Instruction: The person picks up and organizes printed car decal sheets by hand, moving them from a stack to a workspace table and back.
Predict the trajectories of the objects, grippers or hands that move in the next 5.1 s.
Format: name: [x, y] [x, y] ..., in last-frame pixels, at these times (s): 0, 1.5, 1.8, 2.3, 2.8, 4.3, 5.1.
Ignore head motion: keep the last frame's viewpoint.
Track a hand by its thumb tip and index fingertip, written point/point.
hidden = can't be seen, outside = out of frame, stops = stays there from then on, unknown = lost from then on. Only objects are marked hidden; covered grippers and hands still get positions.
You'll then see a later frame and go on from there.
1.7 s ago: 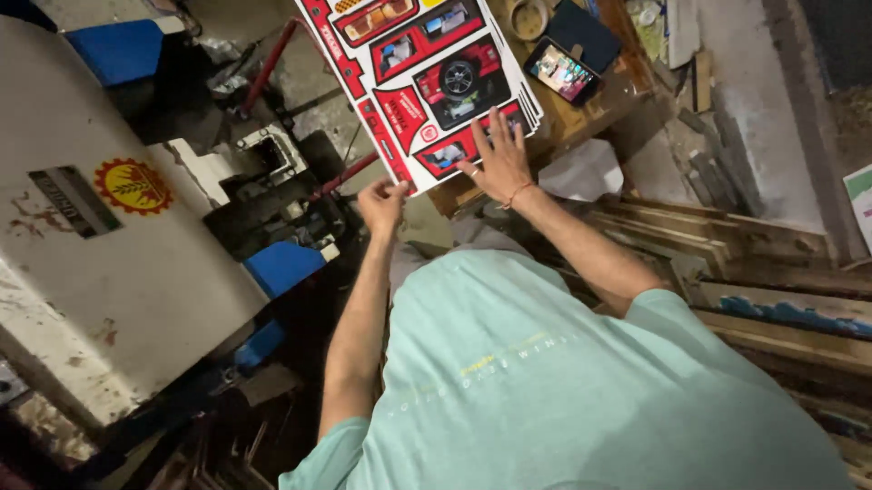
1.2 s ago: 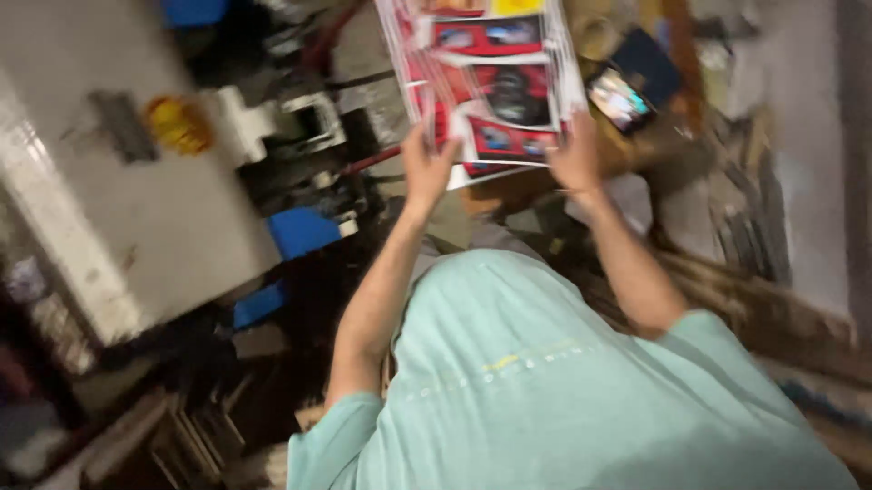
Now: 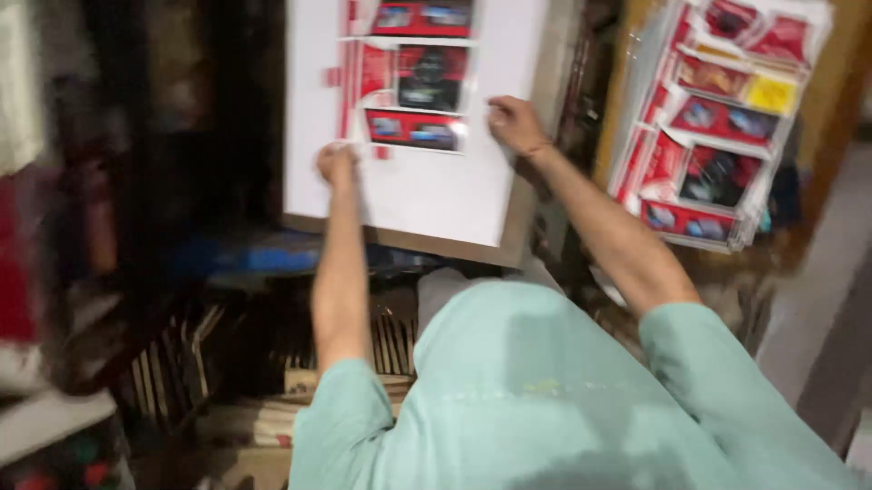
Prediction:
red car decal sheet: [411, 57] hidden [282, 142] hidden hidden hidden hidden
red car decal sheet: [726, 125] [672, 150] [698, 141] [396, 60] [293, 92] [293, 92] hidden
red car decal sheet: hidden hidden [617, 124] [617, 124] [617, 124] [432, 112] [316, 68]
left hand: [347, 144]/[336, 142] [599, 184]/[594, 154] [594, 188]/[593, 147] [351, 121]/[334, 119] [327, 161]/[308, 144] [367, 179]/[356, 164] [292, 180]/[276, 174]
right hand: [489, 118]/[486, 104] [644, 214]/[654, 196] [682, 204]/[680, 172] [465, 108]/[472, 91] [540, 178]/[549, 156] [495, 169]/[496, 131] [508, 147]/[516, 139]

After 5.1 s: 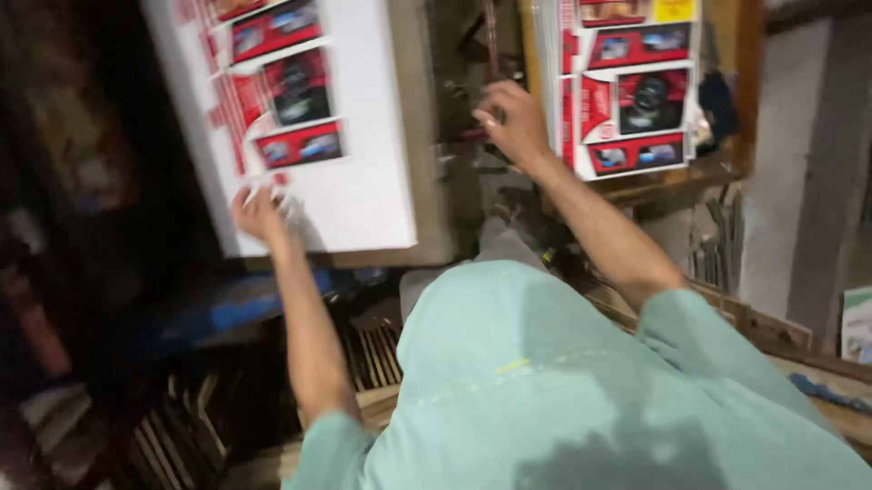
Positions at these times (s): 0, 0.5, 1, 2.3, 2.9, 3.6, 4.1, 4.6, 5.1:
red car decal sheet: [634, 54] [631, 99] [627, 122] [327, 74] hidden hidden [257, 202] hidden hidden
red car decal sheet: hidden hidden hidden [618, 75] [627, 85] [610, 106] [542, 111] [344, 68] [269, 55]
left hand: [269, 187]/[251, 184] [513, 198]/[505, 187] [603, 160]/[586, 146] [297, 160]/[287, 161] [518, 187]/[508, 170] [578, 156]/[562, 123] [478, 186]/[464, 162] [309, 142]/[293, 148] [317, 181]/[291, 165]
right hand: [486, 117]/[492, 108] [558, 182]/[572, 181] [642, 163]/[653, 148] [409, 110]/[401, 96] [580, 180]/[624, 128] [606, 173]/[619, 148] [596, 172]/[585, 137] [419, 101]/[416, 74] [450, 177]/[452, 174]

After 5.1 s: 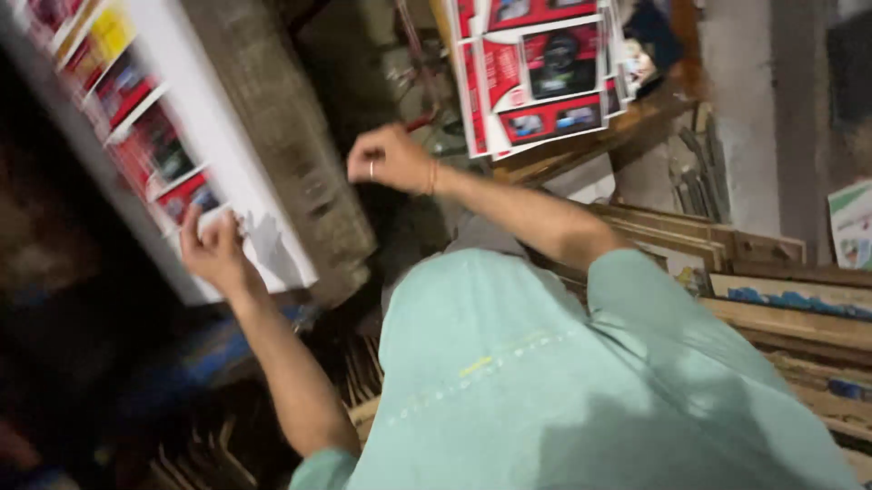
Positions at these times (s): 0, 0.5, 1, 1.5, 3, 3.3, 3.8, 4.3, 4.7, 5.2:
red car decal sheet: [538, 34] [502, 33] [505, 54] [414, 55] hidden hidden hidden hidden hidden hidden
red car decal sheet: hidden hidden hidden [553, 41] [492, 27] [473, 27] [402, 76] [224, 80] [224, 93] hidden
red car decal sheet: hidden hidden hidden hidden hidden hidden [489, 2] [489, 2] [489, 2] [530, 7]
left hand: [228, 213]/[198, 204] [448, 147]/[436, 140] [488, 83]/[452, 58] [366, 152]/[337, 132] [436, 135]/[425, 129] [437, 132]/[421, 120] [387, 156]/[366, 130] [218, 174]/[210, 180] [237, 189]/[232, 193] [283, 212]/[275, 210]
right hand: [351, 171]/[355, 166] [523, 137]/[541, 91] [539, 117]/[546, 89] [498, 111]/[488, 65] [516, 132]/[532, 89] [507, 131]/[514, 97] [476, 133]/[460, 106] [311, 91]/[305, 68] [310, 93]/[300, 83] [467, 132]/[491, 105]

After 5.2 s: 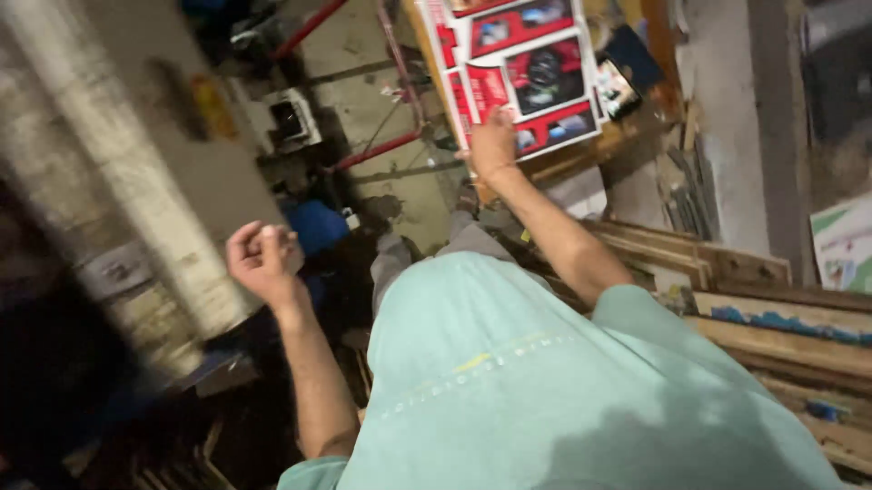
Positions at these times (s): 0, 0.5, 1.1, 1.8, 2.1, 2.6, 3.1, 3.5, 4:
red car decal sheet: [525, 48] [526, 58] [389, 79] [270, 87] [228, 103] hidden hidden hidden hidden
red car decal sheet: hidden hidden [534, 38] [534, 38] [534, 38] [547, 61] [527, 78] [461, 83] [223, 107]
left hand: [263, 230]/[255, 228] [502, 154]/[491, 142] [356, 173]/[340, 157] [243, 165]/[234, 170] [225, 207]/[209, 211] [397, 187]/[385, 178] [502, 115]/[488, 104] [430, 164]/[417, 140] [227, 192]/[217, 194]
right hand: [458, 159]/[483, 135] [504, 138]/[508, 126] [486, 149]/[467, 126] [360, 112]/[351, 90] [403, 121]/[400, 109] [480, 162]/[497, 154] [552, 115]/[566, 96] [520, 141]/[500, 118] [325, 128]/[322, 105]

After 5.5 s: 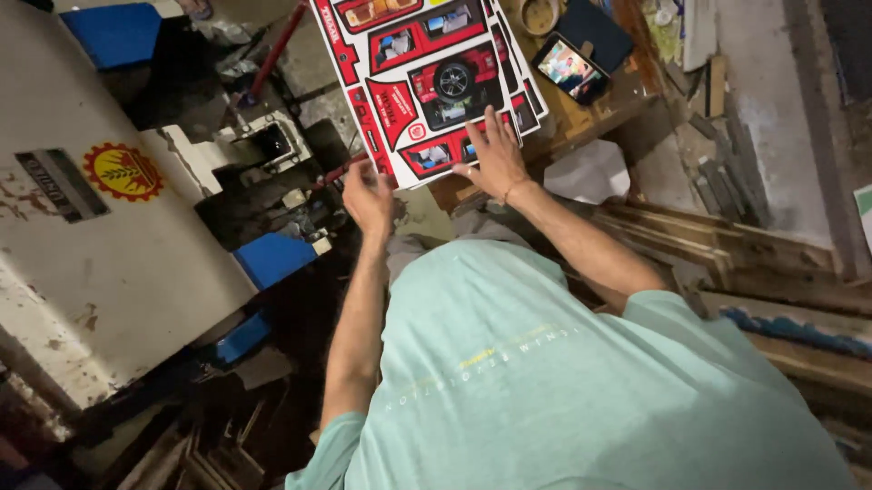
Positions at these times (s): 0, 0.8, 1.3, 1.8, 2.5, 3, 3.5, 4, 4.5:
red car decal sheet: [422, 61] [217, 169] [172, 175] [56, 255] hidden hidden hidden hidden hidden
red car decal sheet: hidden [458, 44] [458, 44] [458, 44] [441, 83] [371, 131] [200, 162] [143, 199] hidden
red car decal sheet: hidden hidden hidden hidden hidden [439, 52] [439, 52] [439, 52] [479, 67]
left hand: [383, 172]/[369, 161] [224, 247]/[205, 240] [207, 234]/[197, 245] [247, 277]/[224, 265] [415, 197]/[393, 176] [359, 211]/[335, 187] [214, 237]/[211, 242] [200, 262]/[200, 263] [300, 255]/[293, 252]
right hand: [455, 169]/[469, 118] [336, 174]/[316, 129] [275, 153]/[263, 140] [334, 236]/[336, 229] [484, 186]/[488, 151] [459, 185]/[440, 165] [287, 165]/[280, 146] [257, 180]/[247, 171] [434, 188]/[459, 170]

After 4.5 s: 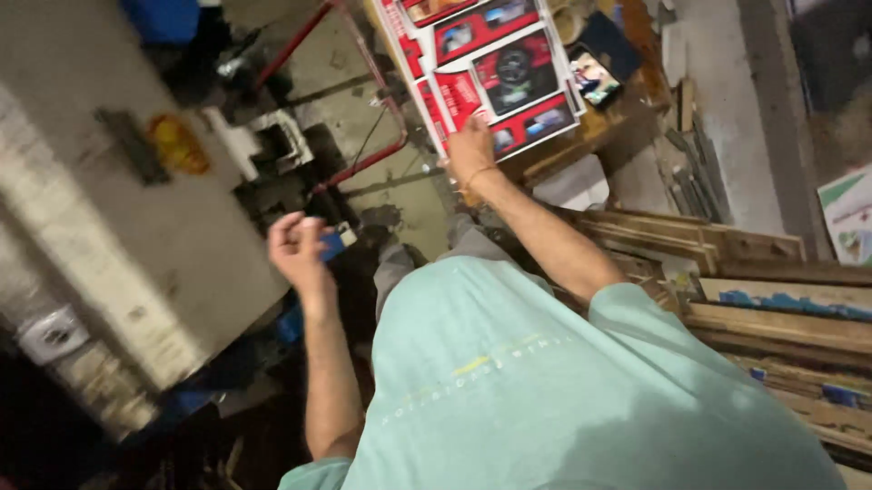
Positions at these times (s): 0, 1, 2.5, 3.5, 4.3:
red car decal sheet: [490, 48] [349, 106] hidden hidden hidden
red car decal sheet: hidden [483, 58] [511, 54] [316, 127] [218, 131]
left hand: [310, 218]/[301, 215] [338, 199]/[321, 182] [374, 210]/[363, 202] [306, 218]/[282, 195] [233, 211]/[222, 217]
right hand: [440, 166]/[466, 149] [460, 152]/[441, 127] [466, 156]/[476, 150] [446, 155]/[423, 127] [314, 147]/[299, 135]

